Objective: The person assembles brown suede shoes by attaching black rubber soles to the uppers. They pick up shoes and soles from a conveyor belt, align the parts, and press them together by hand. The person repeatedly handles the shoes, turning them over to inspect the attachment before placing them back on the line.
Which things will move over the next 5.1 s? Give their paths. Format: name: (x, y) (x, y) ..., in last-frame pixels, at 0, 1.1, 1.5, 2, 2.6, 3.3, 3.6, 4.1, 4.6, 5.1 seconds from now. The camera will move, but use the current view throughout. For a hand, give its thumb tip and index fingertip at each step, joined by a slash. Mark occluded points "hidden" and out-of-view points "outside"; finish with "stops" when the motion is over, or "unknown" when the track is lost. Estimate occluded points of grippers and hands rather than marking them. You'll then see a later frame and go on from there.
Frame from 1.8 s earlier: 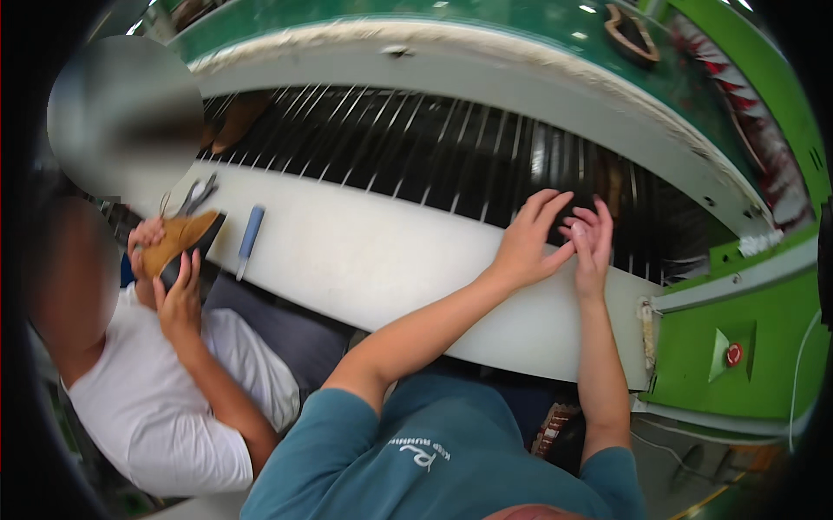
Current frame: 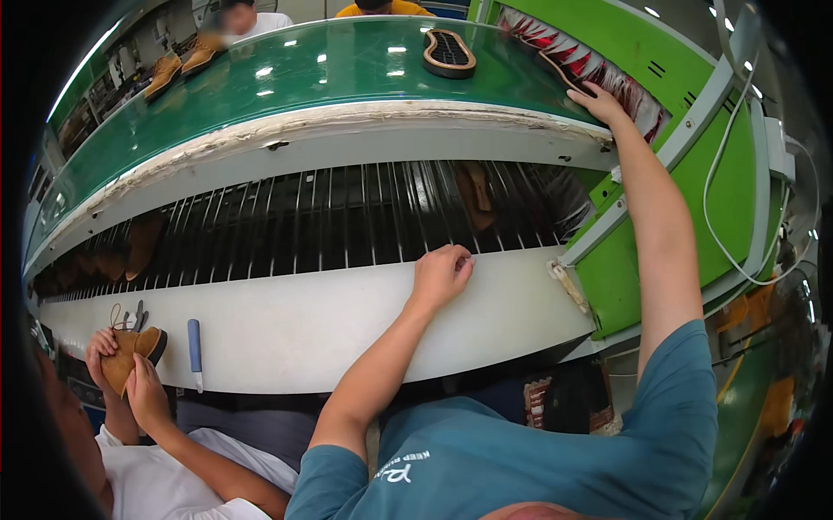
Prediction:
black rubber sole with tan welt: (565, 74) (544, 51) (554, 91) (514, 192) (547, 238) (538, 296) (535, 350) (538, 307) (527, 298) (533, 307)
left hand: (471, 262)/(467, 260) (468, 263)/(465, 261) (467, 264)/(463, 261) (467, 264)/(463, 262) (458, 251)/(456, 240) (533, 290)/(522, 261) (549, 357)/(533, 331) (548, 271)/(535, 252) (530, 260)/(514, 239) (537, 257)/(522, 237)
right hand: (567, 93)/(584, 78) (645, 126)/(613, 95) (624, 145)/(656, 114) (595, 197)/(616, 154) (622, 225)/(640, 179) (550, 299)/(560, 272) (561, 369)/(565, 337) (563, 274)/(564, 261) (550, 259)/(550, 244) (567, 248)/(551, 237)

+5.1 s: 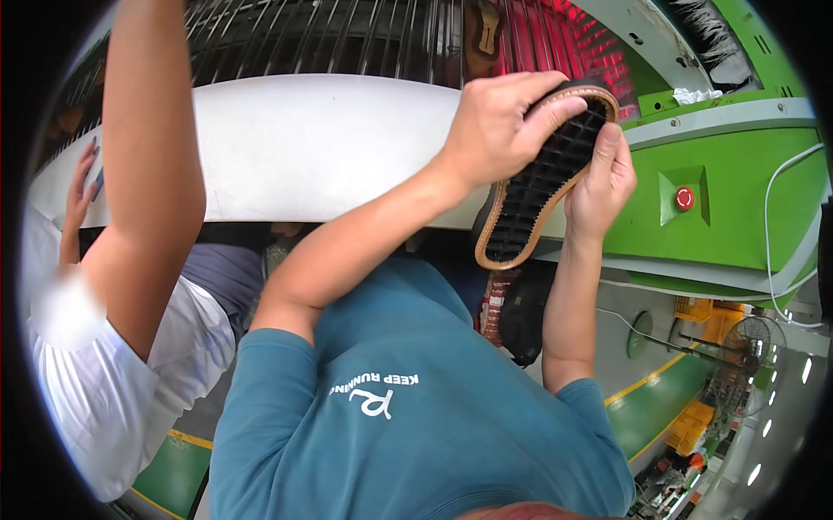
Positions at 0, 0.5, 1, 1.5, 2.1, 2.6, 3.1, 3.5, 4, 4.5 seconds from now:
black rubber sole with tan welt: (544, 175) (462, 134) (459, 133) (455, 139) (463, 134) (581, 125) stops
brown suede shoe upper on green last: hidden hidden hidden hidden (538, 100) (561, 139) (579, 197) (595, 211) (590, 194) (527, 143)
left hand: (576, 112)/(563, 82) (473, 59)/(443, 38) (479, 62)/(457, 55) (480, 56)/(457, 58) (473, 57)/(459, 55) (602, 89)/(596, 71) (586, 200)/(599, 153) (592, 231)/(610, 175) (589, 206)/(600, 161) (538, 90)/(539, 63)
right hand: (609, 126)/(591, 106) (561, 75)/(571, 76) (588, 97)/(611, 91) (595, 90)/(619, 91) (573, 113)/(540, 98) (573, 197)/(530, 151) (577, 238)/(612, 182) (595, 224)/(620, 186) (586, 214)/(617, 170) (485, 200)/(536, 160)

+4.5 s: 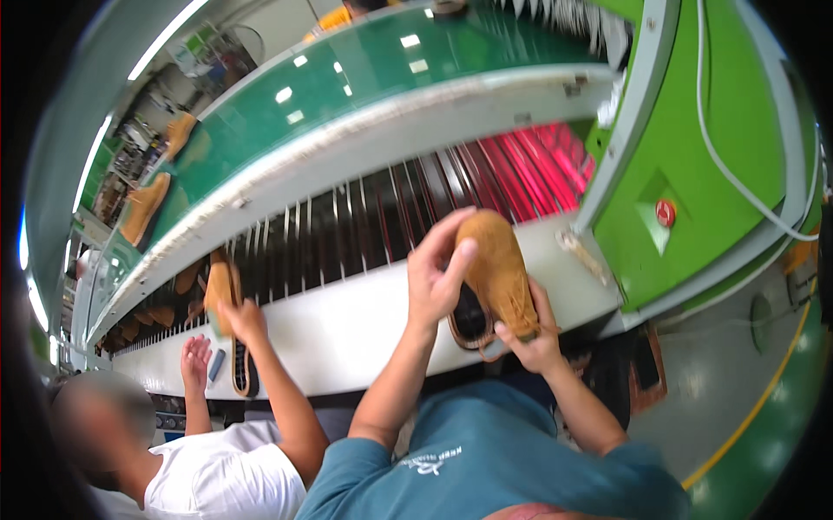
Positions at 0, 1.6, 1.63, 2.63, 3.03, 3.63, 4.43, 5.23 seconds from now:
black rubber sole with tan welt: (469, 316) (420, 279) (419, 281) (422, 277) (422, 280) (394, 297) stops
brown suede shoe upper on green last: (498, 273) (489, 295) (488, 298) (524, 266) (506, 260) (455, 247) (477, 237) (482, 235)
left hand: (470, 240)/(466, 212) (335, 249)/(406, 215) (339, 252)/(407, 216) (376, 211)/(388, 205) (377, 216)/(387, 213) (227, 336)/(263, 275) (197, 320)/(195, 340) (213, 293)/(213, 315)
right hand: (497, 326)/(524, 273) (471, 371)/(506, 309) (469, 374)/(503, 311) (511, 315)/(527, 285) (496, 303)/(513, 269) (459, 278)/(462, 251) (478, 260)/(482, 241) (486, 250)/(486, 241)

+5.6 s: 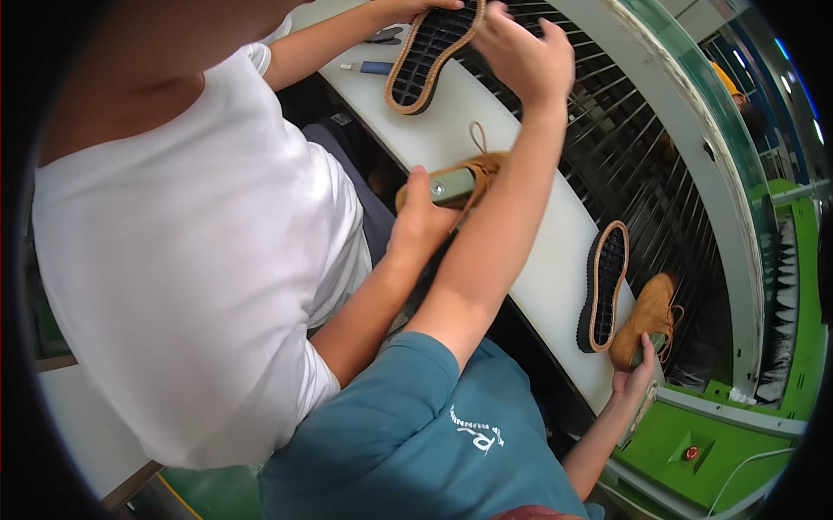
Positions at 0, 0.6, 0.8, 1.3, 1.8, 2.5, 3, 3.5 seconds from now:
black rubber sole with tan welt: (603, 287) (603, 287) (603, 287) (603, 287) (623, 292) (630, 285) stops
black rubber sole with tan welt: (431, 52) (440, 8) (473, 16) (676, 200) (550, 364) (628, 306) (628, 327) (619, 298)
brown suede shoe upper on green last: (646, 322) (652, 360) (646, 373) (651, 382) stops
left hand: (533, 19)/outside (442, 41)/(384, 17) (471, 34)/outside (637, 215)/(645, 122) (559, 428)/(612, 342) (649, 352)/(646, 292) (630, 319)/(635, 286) (619, 267)/(619, 259)
right hand: (646, 338)/(643, 328) (642, 380)/(651, 371) (644, 389)/(659, 386) (574, 340)/(612, 323) (578, 336)/(618, 320) (580, 390)/(615, 348) (616, 397)/(613, 354) (618, 357)/(608, 324)

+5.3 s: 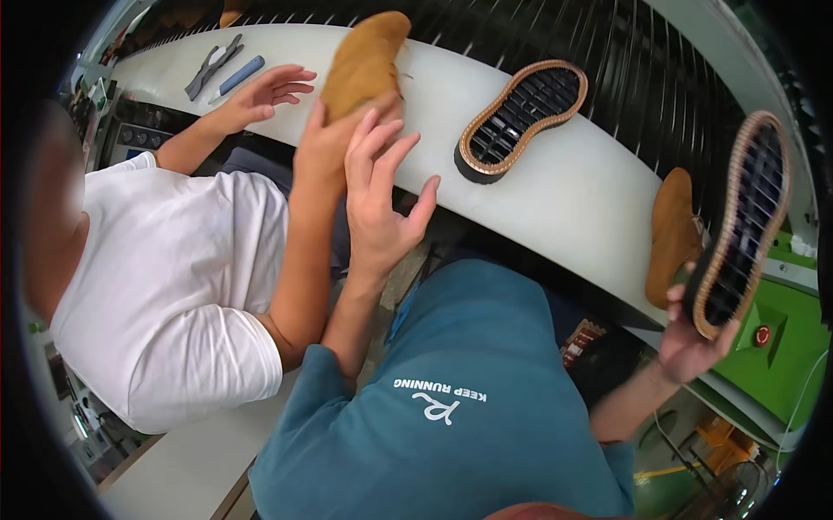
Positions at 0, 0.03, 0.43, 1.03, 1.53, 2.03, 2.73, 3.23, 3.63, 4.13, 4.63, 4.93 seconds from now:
black rubber sole with tan welt: (521, 120) (521, 120) (521, 120) (521, 120) (401, 47) (358, 67) (358, 67) (358, 67) (363, 68) (356, 66) (186, 73) (186, 73)
black rubber sole with tan welt: (738, 225) (723, 215) (628, 186) (631, 175) (634, 201) (625, 194) (622, 195) (596, 214) stops
left hand: (435, 185)/(424, 149) (427, 181)/(414, 141) (449, 178)/(435, 152) (494, 183)/(453, 129) (408, 92)/(339, 56) (234, 31)/(229, 33) (539, 193)/(543, 183) (358, 100)/(308, 75) (366, 122)/(315, 92) (365, 123)/(315, 93) (362, 119)/(293, 96) (361, 110)/(342, 101)
right hand: (740, 323)/(731, 259) (728, 313)/(714, 251) (652, 270)/(626, 227) (652, 260)/(624, 218) (638, 254)/(623, 233) (641, 244)/(621, 226) (638, 246)/(620, 228) (634, 208)/(643, 174) (430, 46)/(409, 37) (427, 52)/(399, 44) outside/(354, 5) (437, 229)/(433, 187)

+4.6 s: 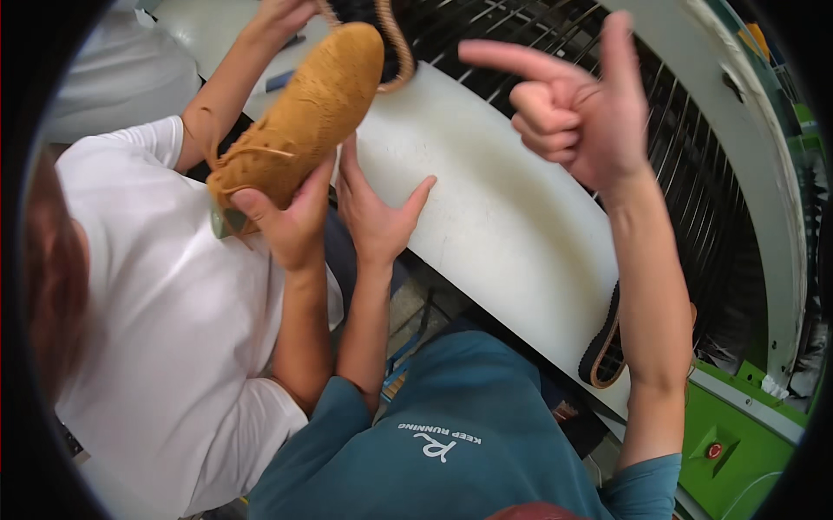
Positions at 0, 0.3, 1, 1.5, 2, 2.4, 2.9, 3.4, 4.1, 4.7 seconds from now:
black rubber sole with tan welt: (605, 341) (605, 341) (628, 315) (658, 242) (658, 242) (658, 242) (658, 242) (616, 324) (699, 416) hidden
brown suede shoe upper on green last: (673, 381) (673, 381) (673, 381) (673, 381) (673, 381) (661, 349) (664, 354) (662, 369) stops
left hand: (424, 180)/(357, 131) (425, 169)/(406, 151) (551, 309)/(557, 305) (594, 304)/(616, 304) (588, 271)/(605, 278) (597, 280)/(615, 284) (433, 186)/(498, 154) (611, 321)/(622, 263) (670, 419)/(718, 380) (595, 344)/(609, 333)
right hand: (625, 19)/(472, 60) (477, 329)/(479, 279) (574, 355)/(643, 325) (594, 363)/(691, 308) (660, 383)/(703, 369) (647, 379)/(670, 364) (651, 376)/(665, 366) (648, 403)/(684, 414) (610, 454)/(655, 440) unknown

